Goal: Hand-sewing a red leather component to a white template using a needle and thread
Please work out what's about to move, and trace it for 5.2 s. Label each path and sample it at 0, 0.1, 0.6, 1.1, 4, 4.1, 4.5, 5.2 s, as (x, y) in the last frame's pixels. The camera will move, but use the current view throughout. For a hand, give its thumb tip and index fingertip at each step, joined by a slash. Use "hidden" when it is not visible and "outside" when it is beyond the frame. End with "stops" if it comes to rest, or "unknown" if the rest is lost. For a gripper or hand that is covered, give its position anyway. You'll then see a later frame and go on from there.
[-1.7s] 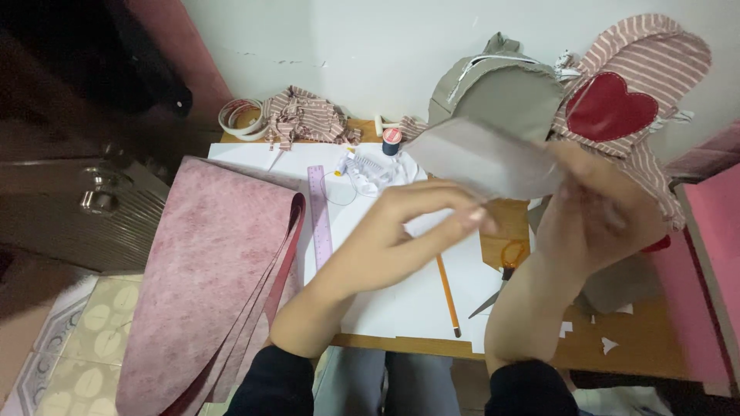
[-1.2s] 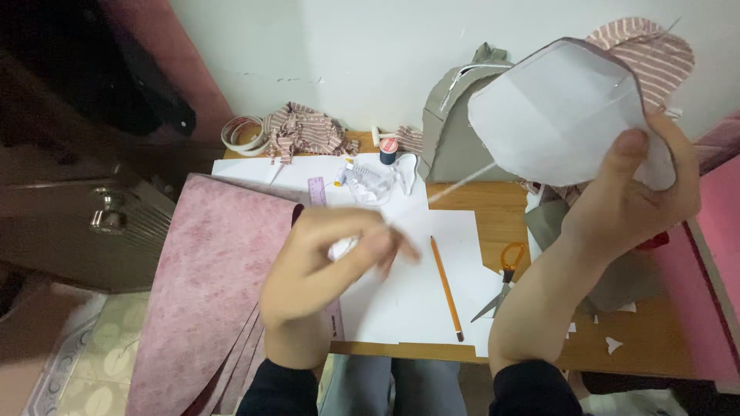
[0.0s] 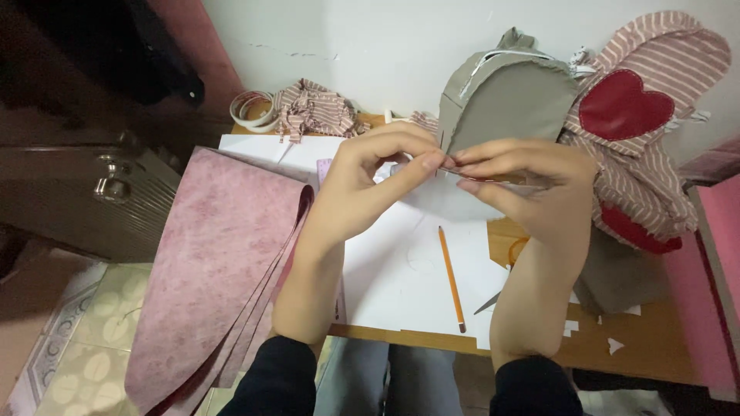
red leather piece with white backing: (462, 190) (456, 205) (432, 197) (427, 189) (564, 139) (567, 143) (573, 133) (505, 187)
sewing needle with white thread: (442, 144) (445, 148) (438, 154) (408, 134) hidden hidden hidden (411, 178)
left hand: (437, 159)/(447, 164) (439, 162)/(448, 166) (435, 158)/(438, 172) (400, 119)/(405, 133) unknown
right hand: (457, 179)/(466, 172) (459, 181)/(465, 169) (453, 184)/(457, 185) (452, 185)/(444, 191) (585, 128)/(572, 115) (595, 130)/(580, 115) (597, 123)/(591, 112) (538, 145)/(560, 126)

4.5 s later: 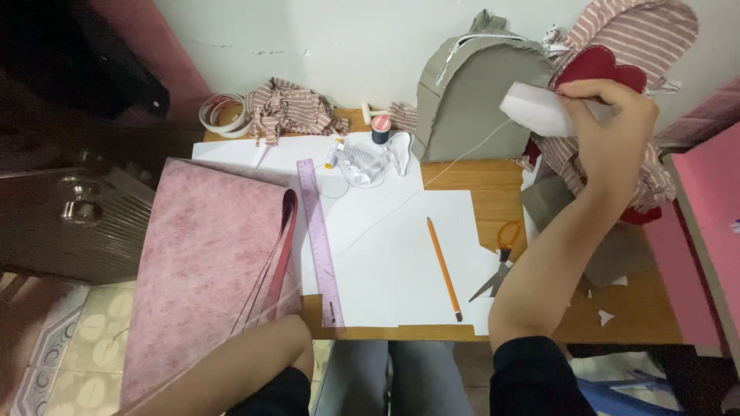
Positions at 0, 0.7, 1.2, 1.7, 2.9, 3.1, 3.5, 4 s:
red leather piece with white backing: (546, 110) (481, 173) (450, 198) (427, 185) (439, 160) (443, 157) (400, 121) (359, 72)
sewing needle with white thread: hidden (380, 176) (424, 161) (417, 145) (415, 158) (420, 155) (521, 163) (660, 171)
right hand: (569, 99)/(562, 87) (511, 128)/(531, 106) (471, 156)/(498, 139) (429, 170)/(451, 150) (415, 161)/(423, 149) (428, 149)/(428, 149) (548, 129)/(564, 126) (709, 153)/(713, 164)

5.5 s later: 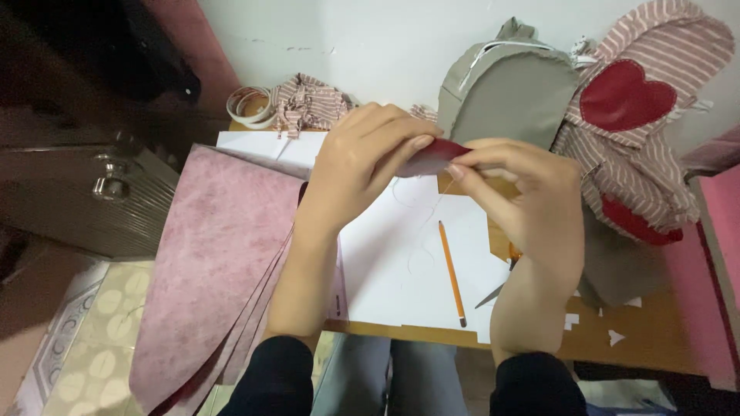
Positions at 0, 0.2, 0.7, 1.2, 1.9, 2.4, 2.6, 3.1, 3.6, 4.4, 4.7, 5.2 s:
red leather piece with white backing: (425, 156) (431, 141) (429, 169) (426, 178) (435, 188) (437, 178) (439, 183) (439, 183) (438, 179) (440, 178) (440, 178) (433, 186)
sewing needle with white thread: (449, 165) (466, 151) (467, 152) (467, 149) stops
left hand: (424, 139)/(438, 133) (431, 155)/(433, 118) (417, 151)/(425, 123) (415, 157)/(427, 134) (423, 165)/(435, 147) (423, 158)/(433, 142) (425, 157)/(433, 139) (423, 155)/(432, 141) stops
right hand: (456, 168)/(456, 163) (471, 158)/(482, 151) (472, 145)/(490, 152) (479, 156)/(485, 157) (473, 160)/(479, 166) (473, 160)/(479, 166) (476, 161)/(477, 162) (475, 164)/(476, 164) (476, 166)/(481, 163) (480, 162)/(484, 161) stops

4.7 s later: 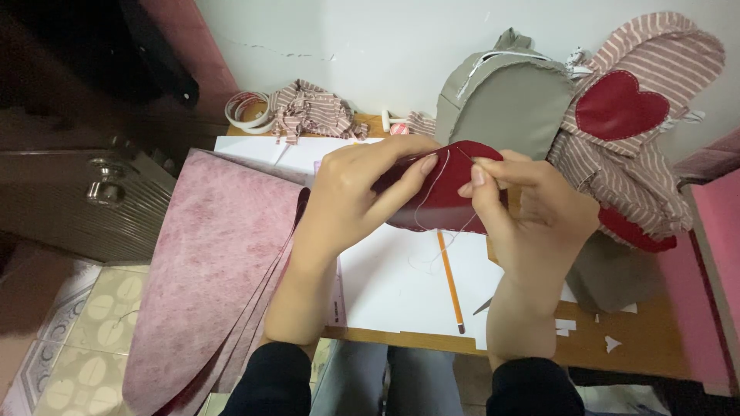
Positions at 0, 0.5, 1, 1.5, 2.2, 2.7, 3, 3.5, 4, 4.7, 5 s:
red leather piece with white backing: (442, 187) (435, 196) (436, 193) (437, 190) (447, 185) (433, 198) (430, 201) (437, 195) (446, 186) (444, 182) (444, 175)
sewing needle with white thread: (466, 154) (463, 157) (464, 153) (463, 152) (461, 148) (455, 157) (454, 158) (456, 157) (453, 168) (456, 171) (458, 161)
left hand: (426, 162)/(435, 150) (424, 163)/(432, 151) (424, 161)/(432, 150) (425, 162)/(434, 148) (425, 166)/(436, 153) (419, 162)/(429, 154) (418, 162)/(426, 157) (423, 166)/(430, 156) (424, 180)/(438, 165) (436, 183)/(440, 171) (418, 167)/(425, 153)
right hand: (479, 170)/(483, 169) (478, 168)/(483, 171) (478, 167)/(482, 167) (476, 167)/(481, 164) (478, 162)/(477, 159) (469, 171)/(472, 168) (469, 174)/(471, 169) (469, 170)/(470, 165) (467, 176)/(464, 167) (469, 170)/(476, 165) (477, 173)/(472, 178)

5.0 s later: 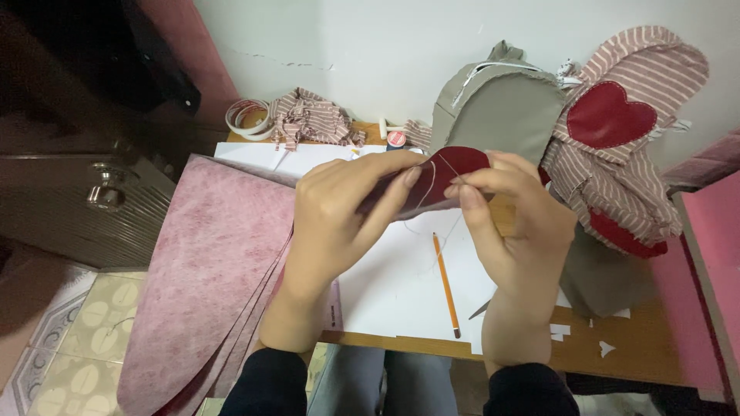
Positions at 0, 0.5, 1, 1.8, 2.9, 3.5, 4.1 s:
red leather piece with white backing: (437, 181) (431, 190) (443, 154) (446, 171) (438, 165) (431, 157) (444, 158)
sewing needle with white thread: (451, 168) (456, 163) (456, 173) (452, 177) (445, 171) (436, 174) (443, 178)
left hand: (412, 173)/(419, 160) (411, 172)/(414, 160) (417, 192)/(435, 181) (425, 185)/(434, 168) (417, 161)/(427, 153) (402, 150)/(410, 141) (414, 157)/(424, 151)
right hand: (469, 180)/(464, 185) (475, 176)/(469, 179) (466, 171)/(468, 170) (466, 175)/(463, 171) (456, 194)/(464, 166) (439, 189)/(451, 195) (453, 180)/(459, 183)

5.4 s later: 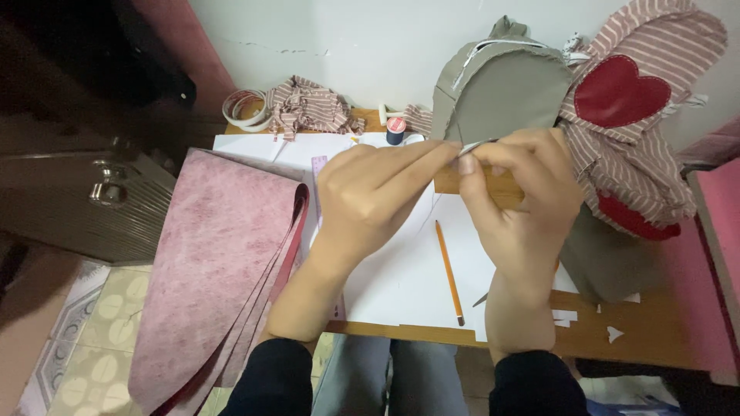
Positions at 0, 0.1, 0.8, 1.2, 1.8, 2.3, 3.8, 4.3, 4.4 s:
red leather piece with white backing: (465, 149) (460, 154) (461, 180) (457, 170) (513, 138) (476, 105) (556, 92) (583, 83) (587, 86)
sewing needle with white thread: (458, 159) (451, 161) (477, 167) (493, 157) hidden hidden hidden hidden hidden
left hand: (422, 154)/(452, 150) (405, 149)/(445, 151) (437, 161)/(450, 171) (450, 154)/(463, 164) (467, 185)/(468, 181) (481, 185)/(471, 163) (342, 399)/(353, 374) unknown
right hand: (472, 149)/(472, 165) (489, 153)/(485, 166) (468, 171)/(472, 186) (481, 158)/(477, 160) (551, 135)/(534, 140) (536, 159)/(518, 156) (639, 135)/(628, 127) (667, 108)/(664, 107) (670, 106)/(667, 109)

